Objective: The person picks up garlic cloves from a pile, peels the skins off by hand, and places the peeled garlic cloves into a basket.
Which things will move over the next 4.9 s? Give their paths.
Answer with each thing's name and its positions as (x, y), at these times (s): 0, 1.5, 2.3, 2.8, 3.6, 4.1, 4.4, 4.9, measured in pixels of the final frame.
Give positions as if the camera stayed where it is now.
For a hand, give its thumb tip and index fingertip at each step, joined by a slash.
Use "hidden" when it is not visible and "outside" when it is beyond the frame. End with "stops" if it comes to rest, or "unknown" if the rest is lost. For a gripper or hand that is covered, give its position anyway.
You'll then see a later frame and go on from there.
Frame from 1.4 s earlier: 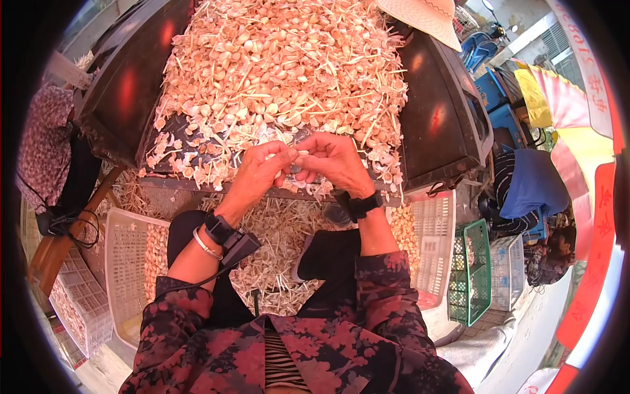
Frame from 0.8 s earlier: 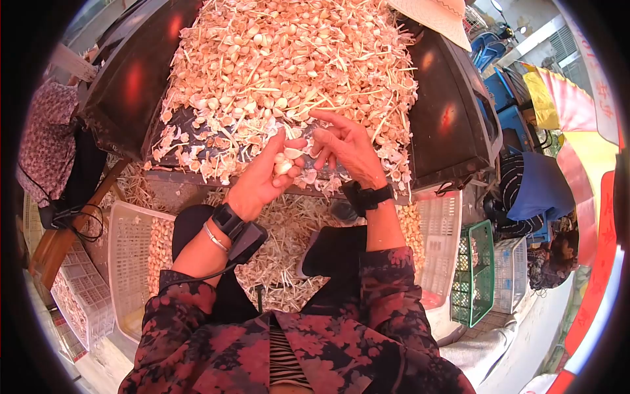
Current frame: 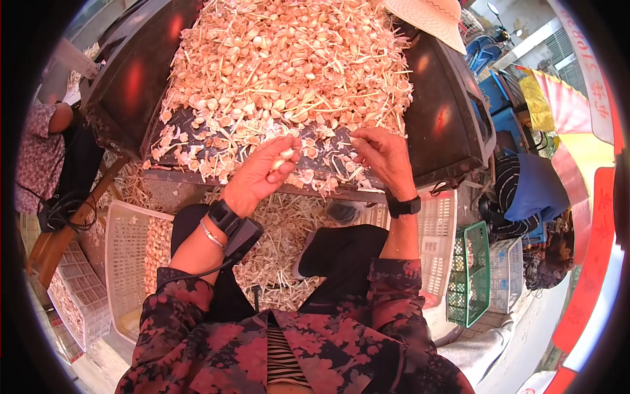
garlic clove: hidden (335, 142) (297, 136) (301, 144) (187, 304) (362, 134) hidden hidden
left hand: (288, 139)/(292, 146) (304, 146)/(308, 135) (292, 134)/(298, 136) (280, 139)/(290, 137) (299, 154)/(306, 156) (285, 148)/(291, 143) (291, 150)/(299, 144) (309, 156)/(315, 132)
right hand: (357, 143)/(355, 138) (335, 136)/(336, 131) (303, 133)/(300, 134) (311, 128)/(304, 126) (199, 313)/(199, 304) (370, 125)/(366, 120) (365, 137)/(369, 135) (320, 139)/(312, 144)

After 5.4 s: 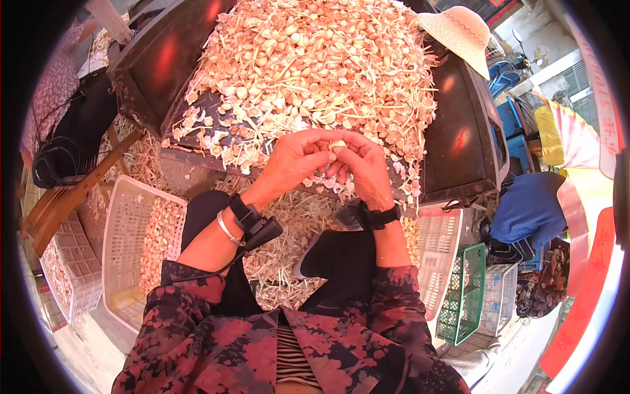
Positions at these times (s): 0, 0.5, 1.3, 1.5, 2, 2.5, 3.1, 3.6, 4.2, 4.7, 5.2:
garlic clove: (337, 147) (346, 154) (389, 330) (335, 220) (154, 217) hidden hidden hidden hidden hidden hidden
left hand: (332, 155)/(339, 141) (343, 166)/(342, 147) (357, 303)/(386, 302) (320, 227)/(326, 205) (150, 219)/(151, 208) (172, 206)/(174, 189) (329, 164)/(333, 161) (325, 150)/(329, 149) (321, 145)/(327, 144) (311, 132)/(315, 132) (311, 132)/(317, 132)
right hand: (337, 146)/(331, 137) (356, 157)/(346, 148) (387, 327)/(389, 302) (330, 231)/(337, 210) (172, 231)/(166, 213) (387, 130)/(381, 125) (378, 133)/(374, 127) (236, 186)/(229, 152) (370, 135)/(370, 131) (331, 186)/(327, 181) (343, 138)/(346, 132)

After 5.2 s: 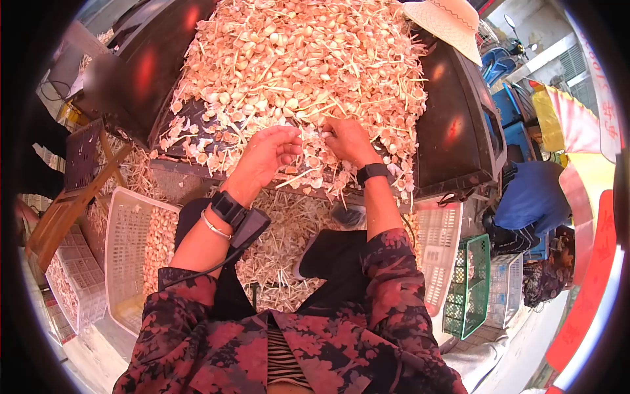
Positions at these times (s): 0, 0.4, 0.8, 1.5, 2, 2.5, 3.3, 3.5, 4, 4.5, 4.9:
garlic clove: (325, 134) (310, 138) (295, 139) (296, 137) (326, 388) (338, 352) hidden hidden hidden hidden hidden
garlic clove: hidden hidden hidden hidden hidden hidden (316, 145) (306, 154) (304, 151) (300, 139) (291, 133)
left hand: (292, 133)/(299, 132) (310, 139)/(315, 133) (300, 143)/(303, 133) (287, 132)/(300, 132) outside (314, 355)/(353, 341) (266, 172)/(266, 151) (300, 151)/(304, 152) (291, 146)/(298, 148) (292, 147)/(298, 136) (287, 139)/(286, 135)
right hand: (329, 136)/(331, 129) (314, 136)/(310, 129) (312, 136)/(300, 131) (298, 149)/(297, 143) (283, 205)/(274, 193) (367, 130)/(372, 129) (310, 153)/(308, 140) (299, 161)/(296, 141) (301, 152)/(298, 144) (309, 132)/(301, 124) (302, 129)/(288, 127)

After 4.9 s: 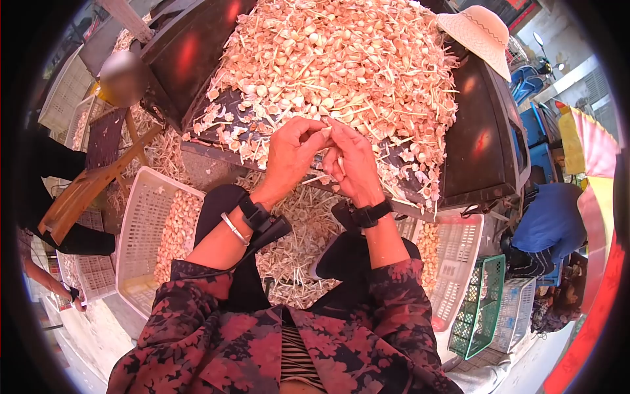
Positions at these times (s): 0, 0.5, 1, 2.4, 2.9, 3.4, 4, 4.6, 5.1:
garlic clove: (327, 128) (329, 133) (310, 141) hidden hidden hidden hidden hidden hidden
garlic clove: hidden hidden hidden hidden hidden hidden (336, 181) (347, 175) (355, 171)
left hand: (322, 134)/(322, 130) (326, 140)/(330, 124) (310, 142)/(317, 120) (308, 151)/(319, 150) (304, 143)/(314, 151) (309, 147)/(306, 126) (332, 176)/(338, 172) outside (354, 155)/(364, 158)
right hand: (338, 126)/(324, 123) (339, 132)/(332, 124) (316, 140)/(311, 134) (128, 248)/(114, 222) (298, 93)/(294, 90) (324, 108)/(310, 98) (392, 121)/(374, 117) (417, 157)/(420, 150) (398, 154)/(401, 146)

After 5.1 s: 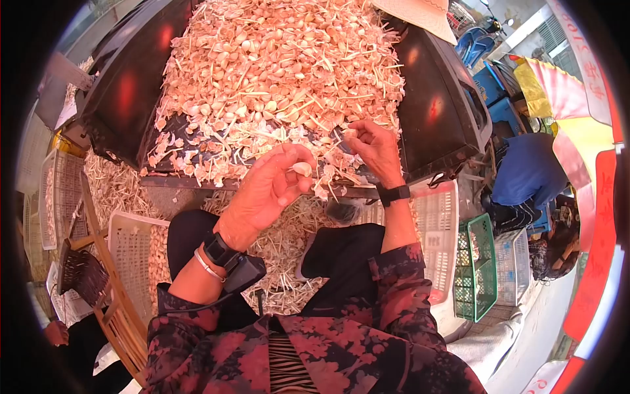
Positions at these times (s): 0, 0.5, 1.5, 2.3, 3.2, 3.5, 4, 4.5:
garlic clove: (349, 133) (294, 155) (291, 150) (272, 159) outside (198, 218) (213, 175) (140, 267)
left hand: (296, 154)/(309, 153) (293, 157)/(298, 150) (277, 157)/(288, 148) (263, 174)/(261, 147) outside (209, 231)/(179, 199) (213, 186)/(209, 175) (145, 264)/(147, 257)
right hand: (348, 140)/(350, 132) (302, 161)/(291, 143) (310, 137)/(302, 135) (294, 154)/(279, 140) outside (196, 251)/(178, 194) (213, 170)/(209, 171) (138, 257)/(144, 258)

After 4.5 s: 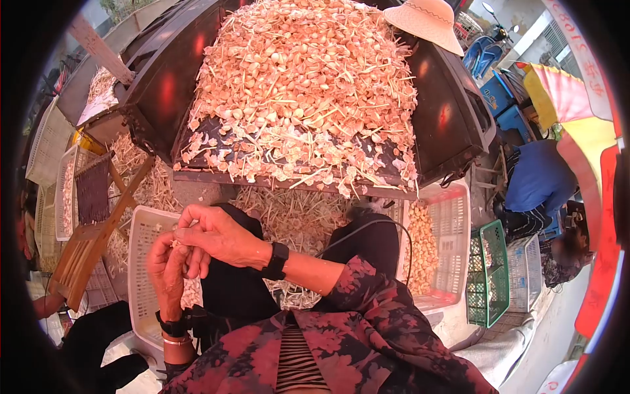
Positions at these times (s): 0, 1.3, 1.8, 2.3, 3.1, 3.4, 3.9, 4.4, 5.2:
garlic clove: hidden hidden hidden hidden (354, 135) (322, 148) (309, 143) (326, 157) (386, 276)
left hand: (181, 242)/(183, 237) (245, 176)/(251, 164) (302, 152)/(299, 147) (324, 159)/(324, 156) (330, 156)/(331, 147) (319, 145)/(324, 141) (303, 149)/(300, 142) (321, 171)/(319, 149) (363, 286)/(369, 273)
right hand: (180, 231)/(183, 234) (331, 145)/(336, 146) (347, 138)/(343, 140) (373, 141)/(371, 138) (349, 141)/(348, 136) (327, 150)/(321, 141) (315, 144)/(306, 139) (344, 144)/(327, 140) (408, 274)/(390, 269)

